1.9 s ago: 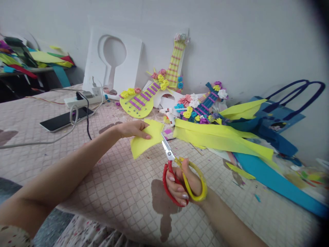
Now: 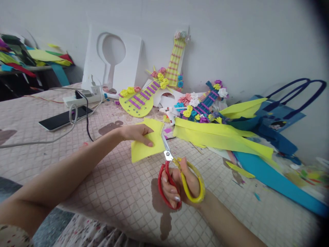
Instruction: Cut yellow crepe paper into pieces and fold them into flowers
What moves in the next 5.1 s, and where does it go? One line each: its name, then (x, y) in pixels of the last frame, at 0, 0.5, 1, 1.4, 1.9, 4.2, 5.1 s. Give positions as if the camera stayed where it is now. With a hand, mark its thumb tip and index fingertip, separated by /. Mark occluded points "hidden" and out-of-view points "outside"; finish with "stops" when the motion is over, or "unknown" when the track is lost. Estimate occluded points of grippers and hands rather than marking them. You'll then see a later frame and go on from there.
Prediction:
scissors with red and yellow handles: (176, 172) (176, 171) (176, 170) (189, 155) (190, 154) (201, 149) (201, 149)
small yellow crepe paper piece: (147, 145) (147, 145) (146, 147) (147, 131) (151, 127) hidden (152, 126)
left hand: (152, 148)/(155, 146) (153, 149)/(155, 147) (151, 153)/(156, 151) (154, 126)/(153, 125) (148, 119)/(147, 114) unknown
right hand: (183, 156)/(165, 180) (183, 156)/(170, 179) (183, 157)/(170, 180) (193, 145)/(181, 160) (181, 152)/(183, 159) (187, 154)/(184, 151) (185, 155)/(182, 153)

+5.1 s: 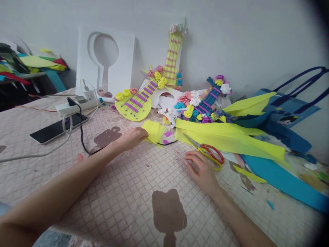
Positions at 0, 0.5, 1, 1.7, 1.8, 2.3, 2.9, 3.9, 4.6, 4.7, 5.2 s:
small yellow crepe paper piece: (151, 130) (151, 131) (167, 164) (167, 168) (165, 167) (166, 168) (166, 166) stops
left hand: (147, 137)/(148, 140) (153, 140)/(153, 140) (161, 179)/(168, 171) (160, 175)/(163, 177) (160, 174)/(162, 176) (159, 177)/(158, 179) (161, 176)/(159, 176) stops
right hand: (189, 163)/(184, 160) (188, 163)/(184, 160) (178, 177)/(171, 167) (177, 180)/(173, 176) (176, 181)/(172, 181) (174, 182)/(172, 182) (170, 178)/(172, 178) (171, 180)/(174, 182) (171, 178)/(173, 179) stops

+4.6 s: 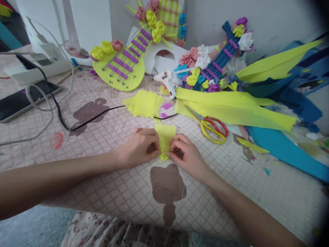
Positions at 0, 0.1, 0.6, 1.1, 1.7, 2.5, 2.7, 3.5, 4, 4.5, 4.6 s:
left hand: (159, 151)/(155, 151) (159, 151)/(155, 151) (158, 151)/(155, 151) (159, 151)/(157, 150) (159, 151)/(158, 151) (161, 164)/(158, 151) (160, 168)/(159, 151) (163, 154)/(167, 154) (162, 157)/(167, 151) (161, 148)/(163, 146) (159, 140)/(161, 135)
right hand: (170, 153)/(172, 154) (170, 153)/(172, 154) (170, 152)/(172, 154) (170, 153)/(172, 154) (170, 152)/(170, 153) (167, 161)/(167, 153) (167, 157)/(167, 153) (166, 157)/(167, 151) (178, 144)/(177, 138) (168, 132)/(170, 122) (169, 131)/(170, 123)

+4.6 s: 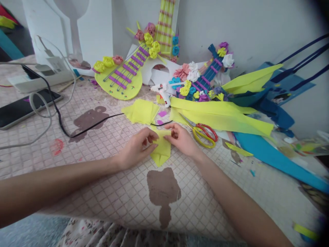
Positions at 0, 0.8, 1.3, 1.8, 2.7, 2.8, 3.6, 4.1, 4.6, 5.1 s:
small yellow crepe paper piece: (161, 148) (169, 135) (165, 153) (159, 161) (162, 150) stops
left hand: (156, 145)/(157, 140) (159, 144)/(162, 140) (155, 152)/(150, 153) (157, 148)/(149, 152) (157, 130)/(158, 122) (153, 134)/(159, 128) (154, 153)/(155, 157) (154, 160)/(154, 163) (156, 157)/(156, 161) (157, 156)/(155, 159)
right hand: (165, 137)/(165, 129) (183, 129)/(179, 124) (177, 139)/(172, 136) (166, 154)/(165, 144) (175, 148)/(171, 149) (174, 149)/(171, 147) (174, 161)/(167, 156) (170, 163)/(168, 164) stops

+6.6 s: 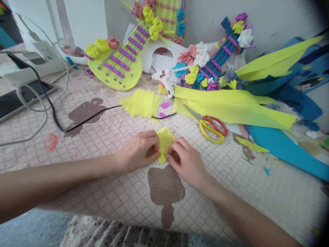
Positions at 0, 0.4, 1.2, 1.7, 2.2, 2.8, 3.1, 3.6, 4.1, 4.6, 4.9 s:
small yellow crepe paper piece: (164, 143) (164, 143) (163, 143) (164, 143) (164, 144) (165, 144) (165, 145) (163, 147) (161, 149) (169, 132) (164, 137)
left hand: (157, 152)/(156, 153) (158, 152)/(157, 153) (158, 157)/(160, 154) (160, 173)/(160, 154) (156, 149)/(160, 150) (162, 163)/(162, 157) (164, 164)/(161, 157) (158, 140)/(158, 138) (162, 136)/(159, 134) (162, 141)/(159, 136) (157, 144)/(153, 142)
right hand: (169, 154)/(170, 156) (169, 154)/(170, 156) (167, 158)/(165, 156) (163, 159)/(165, 155) (161, 159)/(166, 154) (178, 148)/(176, 144) (178, 132)/(177, 136) (169, 138)/(173, 138) (168, 140)/(171, 138) (182, 128)/(184, 132) (187, 126)/(181, 135)

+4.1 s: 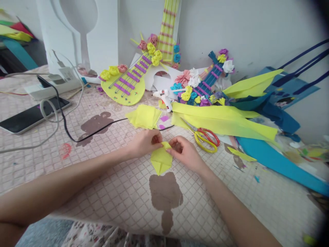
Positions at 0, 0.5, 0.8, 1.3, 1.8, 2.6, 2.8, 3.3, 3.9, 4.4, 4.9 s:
small yellow crepe paper piece: (161, 158) (168, 142) (164, 146) (161, 150) (162, 151) (163, 149) (163, 149) (163, 150) (161, 148) stops
left hand: (162, 146)/(160, 144) (162, 150)/(159, 145) (158, 152)/(154, 151) (155, 147)/(151, 146) (156, 149)/(155, 143) (154, 152)/(155, 142) (155, 150)/(154, 142) (152, 153)/(155, 143) (154, 145)/(153, 140) (149, 142)/(150, 137) (151, 153)/(153, 149)
right hand: (168, 150)/(170, 147) (179, 139)/(181, 142) (183, 137)/(178, 145) (175, 144)/(175, 146) (174, 145)/(175, 148) (174, 149)/(174, 144) (174, 148)/(174, 144) (175, 152)/(173, 142) (172, 159)/(172, 153) (173, 156)/(170, 153) (173, 153)/(171, 154)

